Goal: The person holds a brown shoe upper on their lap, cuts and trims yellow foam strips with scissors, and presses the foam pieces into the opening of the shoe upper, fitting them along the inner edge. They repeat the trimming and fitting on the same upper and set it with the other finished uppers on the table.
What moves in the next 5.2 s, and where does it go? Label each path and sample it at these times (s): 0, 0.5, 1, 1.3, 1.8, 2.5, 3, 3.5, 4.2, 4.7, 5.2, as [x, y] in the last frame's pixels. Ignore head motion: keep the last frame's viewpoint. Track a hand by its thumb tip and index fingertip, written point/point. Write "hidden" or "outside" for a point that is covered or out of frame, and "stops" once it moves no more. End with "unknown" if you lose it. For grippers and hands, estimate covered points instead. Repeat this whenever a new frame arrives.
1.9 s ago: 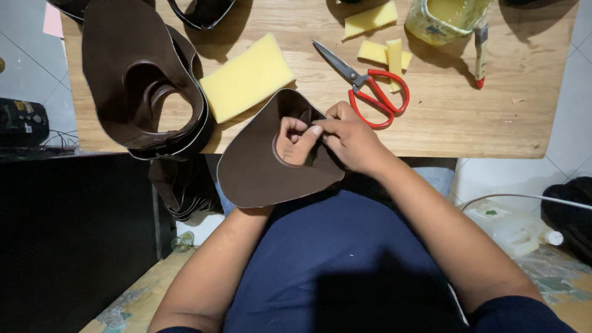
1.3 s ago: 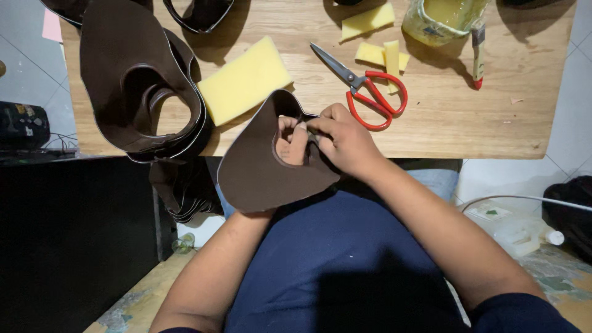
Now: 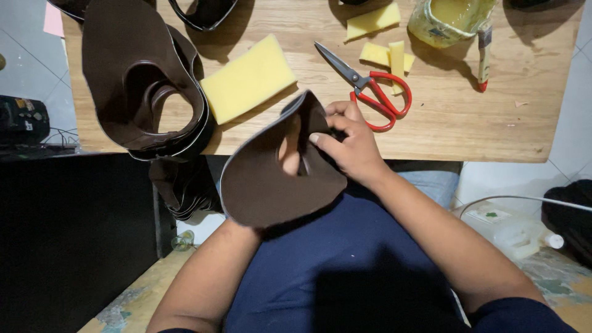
brown leather shoe upper: [282, 166] [287, 170] [292, 155] [297, 155] [279, 181] [302, 184] [288, 183] [279, 183] [292, 198] [300, 183] [298, 141]
left hand: [319, 139]/[314, 120] [315, 144]/[320, 133] [321, 144]/[326, 133] [318, 149]/[322, 137] [307, 136]/[323, 148] [327, 163]/[319, 133] [321, 171]/[304, 129] [306, 144]/[314, 135] [314, 145]/[314, 137] [314, 155]/[313, 142] [335, 145]/[340, 136]
right hand: [315, 141]/[318, 131] [318, 136]/[329, 130] [318, 143]/[329, 141] [327, 146]/[340, 142] [332, 158]/[335, 154] [328, 152]/[332, 147] [337, 154]/[335, 136] [335, 153]/[344, 144] [326, 157]/[344, 129] [331, 155]/[333, 148] [341, 133]/[337, 127]

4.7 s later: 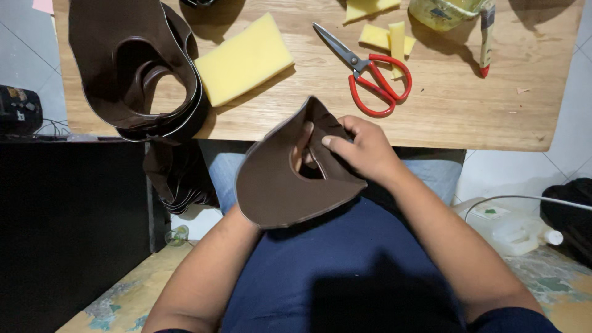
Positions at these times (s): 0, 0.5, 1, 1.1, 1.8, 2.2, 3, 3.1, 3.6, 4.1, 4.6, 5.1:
brown leather shoe upper: [296, 169] [294, 125] [400, 44] [398, 45] [377, 94] [378, 56] [376, 57] [383, 64] [378, 63] [377, 131] [287, 171] [278, 170]
left hand: [310, 136]/[310, 125] [333, 129]/[338, 121] [306, 102]/[311, 85] [347, 135]/[348, 112] [309, 100]/[291, 82] [311, 103]/[312, 107] [312, 118]/[316, 117] [316, 124]/[320, 114] [326, 133]/[320, 114] [315, 133]/[327, 129] [294, 116]/[308, 126] [298, 119]/[305, 133]
right hand: [329, 141]/[330, 135] [339, 117]/[335, 112] [371, 89]/[362, 103] [362, 92]/[351, 102] [351, 112]/[335, 121] [345, 106]/[339, 112] [338, 109]/[337, 105] [332, 115]/[334, 110] [352, 102]/[353, 91] [340, 123]/[336, 102] [325, 143]/[330, 135] [318, 147]/[322, 143]

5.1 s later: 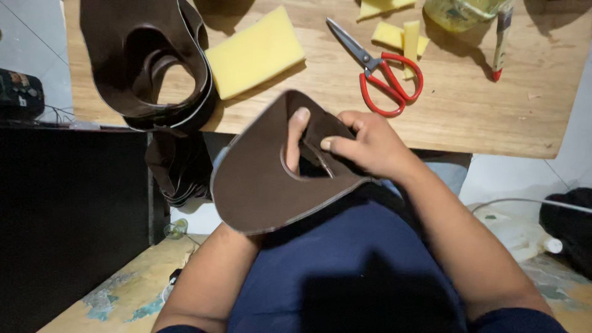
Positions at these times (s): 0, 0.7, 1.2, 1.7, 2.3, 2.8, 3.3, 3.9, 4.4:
brown leather shoe upper: [285, 166] [285, 157] [287, 147] [278, 111] [288, 122] [278, 125] [276, 99] [229, 88] [218, 86]
red-handled scissors: [376, 68] [376, 68] [376, 68] [376, 68] [376, 68] [376, 68] [376, 68] [375, 75] [372, 110]
left hand: [309, 115]/[315, 130] [331, 181]/[313, 110] [327, 107]/[329, 126] [326, 98]/[330, 107] [328, 104]/[332, 111] [325, 106]/[331, 112] [325, 115]/[335, 105] [286, 100]/[296, 88] [271, 95]/[279, 80]
right hand: [326, 144]/[330, 140] [352, 120]/[342, 130] [342, 109]/[349, 104] [330, 127]/[327, 111] [343, 111]/[347, 100] [338, 111]/[336, 96] [343, 109]/[345, 104] [384, 99]/[394, 89] [388, 131]/[391, 107]

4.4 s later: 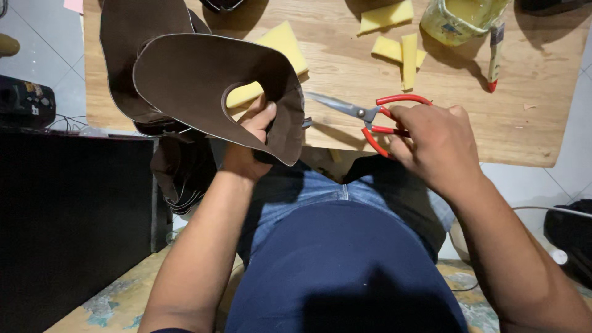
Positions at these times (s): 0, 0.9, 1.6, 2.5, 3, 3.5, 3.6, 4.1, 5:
brown leather shoe upper: [225, 94] [356, 107] [257, 105] [230, 133] [232, 136] [233, 136] [231, 136] [247, 179] [272, 178]
red-handled scissors: [372, 116] hidden [353, 129] [341, 131] [343, 134] [346, 134] [347, 134] [352, 132] [368, 92]
left hand: [275, 103]/[283, 89] [299, 103]/[307, 76] [287, 111]/[295, 111] [276, 128]/[287, 127] [278, 127]/[286, 124] [287, 137]/[292, 122] [285, 141]/[289, 125] [284, 146]/[290, 135] [306, 142]/[325, 141]
right hand: [388, 138]/[390, 115] [370, 149]/[370, 132] [368, 152]/[373, 125] [360, 147]/[358, 121] [360, 150]/[359, 124] [362, 154]/[363, 124] [362, 153]/[364, 124] [373, 144]/[372, 121] [364, 113]/[365, 101]

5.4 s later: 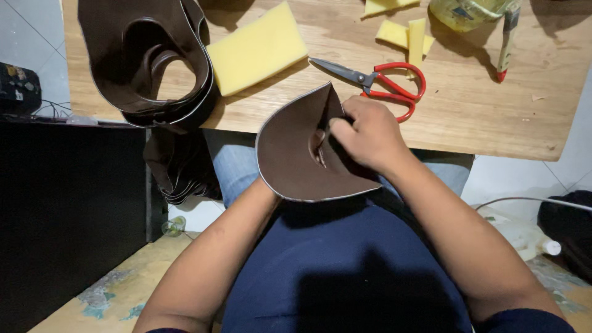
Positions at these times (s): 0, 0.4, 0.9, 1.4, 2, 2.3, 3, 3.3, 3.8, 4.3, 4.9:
brown leather shoe upper: [313, 151] [298, 167] [296, 157] [285, 147] [402, 64] [404, 65] [362, 58] [376, 61] [362, 58] [318, 188] [317, 180]
left hand: [312, 122]/[322, 111] [311, 119]/[325, 112] [305, 111]/[320, 112] [308, 116]/[314, 98] [330, 112]/[322, 92] [315, 101]/[311, 83] [305, 96]/[305, 98] [325, 110]/[321, 108] [327, 150]/[322, 105] [315, 121]/[316, 113] [310, 117]/[306, 92]
right hand: [335, 122]/[346, 123] [328, 133]/[335, 127] [332, 130]/[334, 129] [339, 119]/[342, 115] [342, 98]/[341, 94] [349, 96]/[346, 92] [347, 91]/[342, 82] [332, 111]/[340, 95] [360, 89]/[357, 81] [329, 120]/[337, 115] [338, 127]/[341, 110]

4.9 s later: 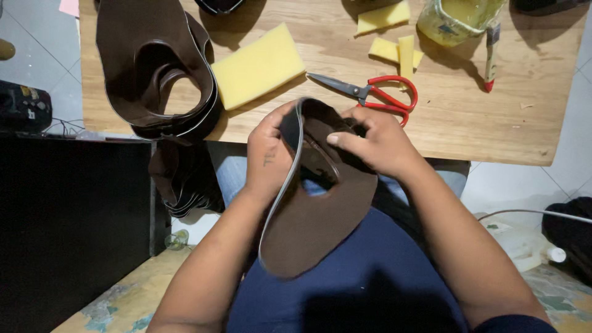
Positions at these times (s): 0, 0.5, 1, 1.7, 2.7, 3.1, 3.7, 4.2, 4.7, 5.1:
brown leather shoe upper: [316, 188] [336, 134] [339, 155] [359, 126] [365, 89] [133, 38] [134, 63] stops
left hand: [308, 127]/[305, 104] [325, 113]/[338, 114] [338, 137]/[340, 132] [341, 169]/[359, 141] [342, 198]/[306, 136] [144, 103]/[118, 80] [126, 69]/[42, 41] [314, 61]/[306, 70] [319, 98]/[305, 104] [323, 112]/[307, 110]
right hand: [335, 137]/[338, 121] [357, 116]/[352, 89] [356, 146]/[351, 122] [372, 196]/[369, 174] [336, 211]/[341, 190] [363, 174]/[362, 151] [380, 131]/[390, 107] [452, 52]/[446, 50] outside outside

